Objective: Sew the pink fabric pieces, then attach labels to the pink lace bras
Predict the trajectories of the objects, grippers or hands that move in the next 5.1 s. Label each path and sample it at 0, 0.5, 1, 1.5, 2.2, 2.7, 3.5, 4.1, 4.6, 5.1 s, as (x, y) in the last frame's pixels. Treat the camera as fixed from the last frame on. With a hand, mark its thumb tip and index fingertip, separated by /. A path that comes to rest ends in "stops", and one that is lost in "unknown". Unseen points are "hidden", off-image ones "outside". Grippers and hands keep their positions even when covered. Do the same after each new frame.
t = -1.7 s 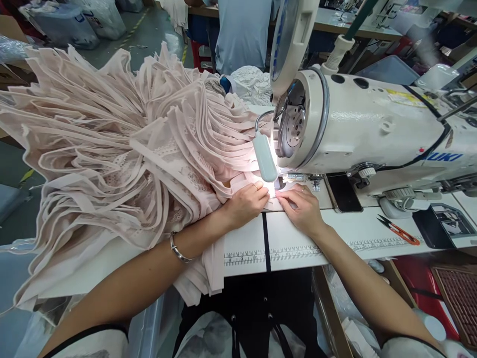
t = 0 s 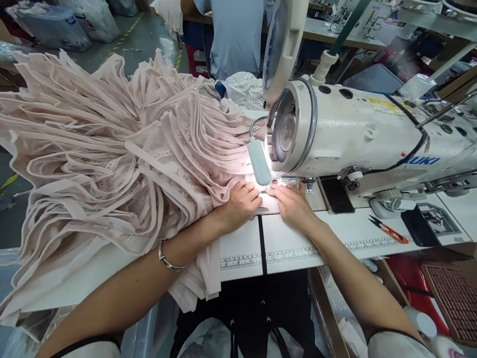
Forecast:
pink lace bra piece: (264, 201) (261, 203) (261, 204) (262, 203) (268, 201) (267, 202) (267, 203) (247, 176) stops
left hand: (260, 198)/(256, 204) (254, 191)/(252, 202) (242, 194)/(247, 188) (248, 182)/(252, 185) (255, 192)/(253, 203) (255, 194)/(252, 204) (255, 196)/(253, 206) (253, 200)/(262, 198) (257, 210)/(267, 202) (257, 207)/(265, 200)
right hand: (283, 198)/(266, 193) (284, 196)/(266, 187) (282, 189)/(272, 188) (286, 194)/(270, 187) (283, 195)/(267, 185) (283, 196)/(266, 185) (276, 189)/(273, 185) (297, 191)/(292, 188) (297, 188)/(294, 187) (279, 196)/(278, 203)

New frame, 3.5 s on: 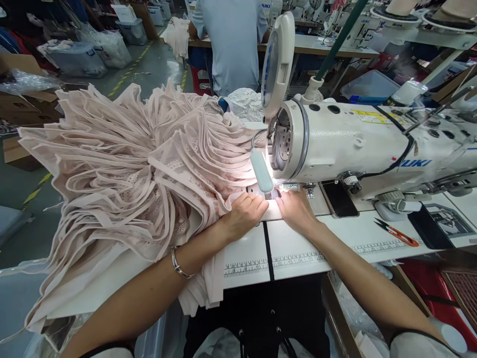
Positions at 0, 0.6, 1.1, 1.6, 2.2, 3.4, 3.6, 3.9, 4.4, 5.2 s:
pink lace bra piece: (271, 209) (251, 185) (251, 185) (251, 185) (251, 185) hidden hidden hidden hidden hidden
pink lace bra piece: hidden (263, 209) (261, 205) (259, 204) (259, 203) (254, 202) stops
left hand: (260, 203)/(258, 213) (257, 207)/(266, 204) (262, 216)/(271, 209) (262, 213)/(269, 206) (262, 213)/(268, 205) (261, 210)/(272, 202) (264, 219)/(276, 209) (267, 217)/(274, 206) (267, 217)/(273, 207) (266, 211)/(269, 211)
right hand: (279, 195)/(276, 191) (300, 197)/(296, 194) (300, 193)/(297, 193) (282, 202)/(283, 208) (283, 204)/(282, 210) (279, 204)/(278, 204) (280, 203)/(279, 207) (279, 206)/(278, 208) (279, 214)/(275, 203) (275, 213)/(270, 202)

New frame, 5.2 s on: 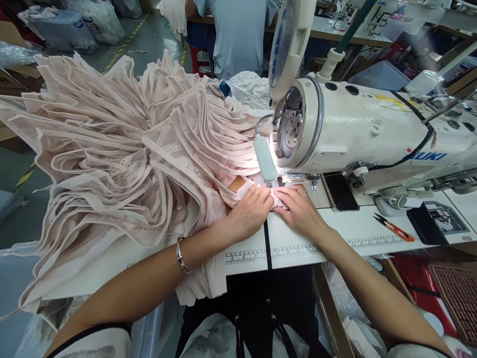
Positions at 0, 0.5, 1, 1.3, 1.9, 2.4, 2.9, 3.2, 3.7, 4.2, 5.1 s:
pink lace bra piece: (255, 190) (259, 191) (259, 189) (260, 190) (261, 191) (266, 199) stops
left hand: (266, 201)/(269, 202) (271, 205)/(277, 195) (270, 202)/(276, 194) (269, 200)/(275, 193) (267, 198)/(275, 191) (252, 193)/(261, 196) (257, 192)/(264, 193) (262, 192)/(264, 192) (264, 196)/(268, 198) (265, 195)/(267, 197) (261, 195)/(265, 196)
right hand: (275, 204)/(270, 193) (284, 192)/(271, 186) (286, 192)/(271, 185) (287, 192)/(271, 185) (285, 193)/(269, 184) (286, 192)/(270, 189) (287, 194)/(270, 188) (288, 194)/(270, 187) (277, 196)/(275, 198) (280, 192)/(277, 197) (285, 197)/(270, 199)

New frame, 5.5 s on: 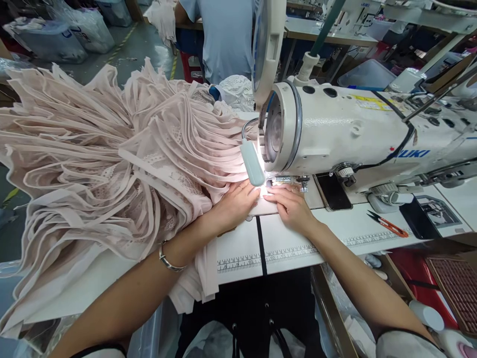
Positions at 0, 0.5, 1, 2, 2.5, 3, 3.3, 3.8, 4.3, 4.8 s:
pink lace bra piece: (259, 202) (260, 203) (259, 204) (258, 206) (260, 204) (259, 204) (260, 203) (257, 204) (229, 167) (229, 167)
bunch of pink lace fabric pieces: (184, 207) (184, 207) (184, 207) (184, 207) (184, 207) (184, 207) (184, 207) (184, 207) (198, 208) (209, 208)
left hand: (254, 198)/(257, 199) (255, 195)/(255, 198) (258, 197)/(255, 190) (259, 190)/(258, 181) (258, 190)/(256, 184) (258, 190)/(256, 183) (258, 190)/(255, 183) (246, 178)/(249, 178) unknown
right hand: (280, 200)/(263, 199) (279, 198)/(263, 192) (281, 197)/(263, 187) (279, 192)/(264, 186) (280, 194)/(263, 185) (281, 196)/(264, 184) (278, 195)/(263, 184) (277, 193)/(264, 183) (269, 193)/(265, 185) (235, 267)/(236, 257)

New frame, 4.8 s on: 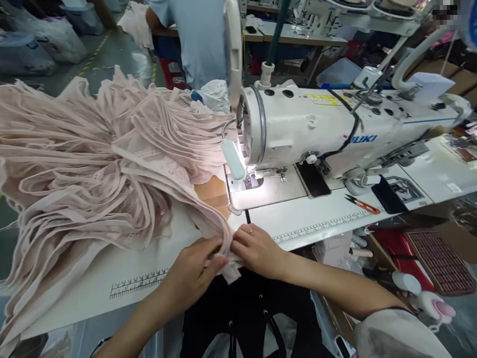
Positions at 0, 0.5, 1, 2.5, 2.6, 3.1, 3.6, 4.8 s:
pink lace bra piece: hidden (224, 198) (225, 194) (227, 198) (223, 196) (235, 195) (237, 191) (234, 194)
bunch of pink lace fabric pieces: (197, 204) (187, 191) stops
left hand: (218, 246)/(221, 250) (216, 220)/(237, 205) (244, 208)/(245, 211) (219, 218)/(239, 208) (215, 218)/(238, 206) (250, 206)/(257, 200) (238, 197)/(250, 194) (240, 200)/(247, 193)
right hand: (228, 258)/(229, 250) (268, 198)/(263, 197) (276, 190)/(272, 194) (273, 194)/(267, 191) (274, 193)/(270, 189) (270, 189)/(270, 192) (271, 190)/(266, 194) (266, 188)/(261, 190)

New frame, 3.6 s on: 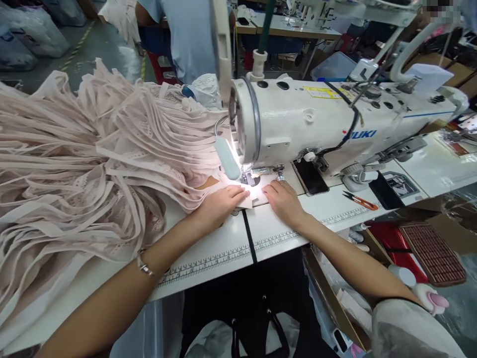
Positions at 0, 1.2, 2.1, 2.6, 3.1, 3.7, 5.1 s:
left hand: (234, 197)/(247, 193) (236, 200)/(243, 192) (239, 205)/(250, 194) (243, 203)/(252, 194) (244, 200)/(248, 201) (246, 197)/(252, 194) (236, 193)/(238, 193)
right hand: (268, 189)/(263, 192) (262, 187)/(258, 188) (255, 188)/(254, 190) (256, 198)/(249, 190) (256, 189)/(246, 186) (261, 187)/(247, 182) (263, 188)/(247, 189)

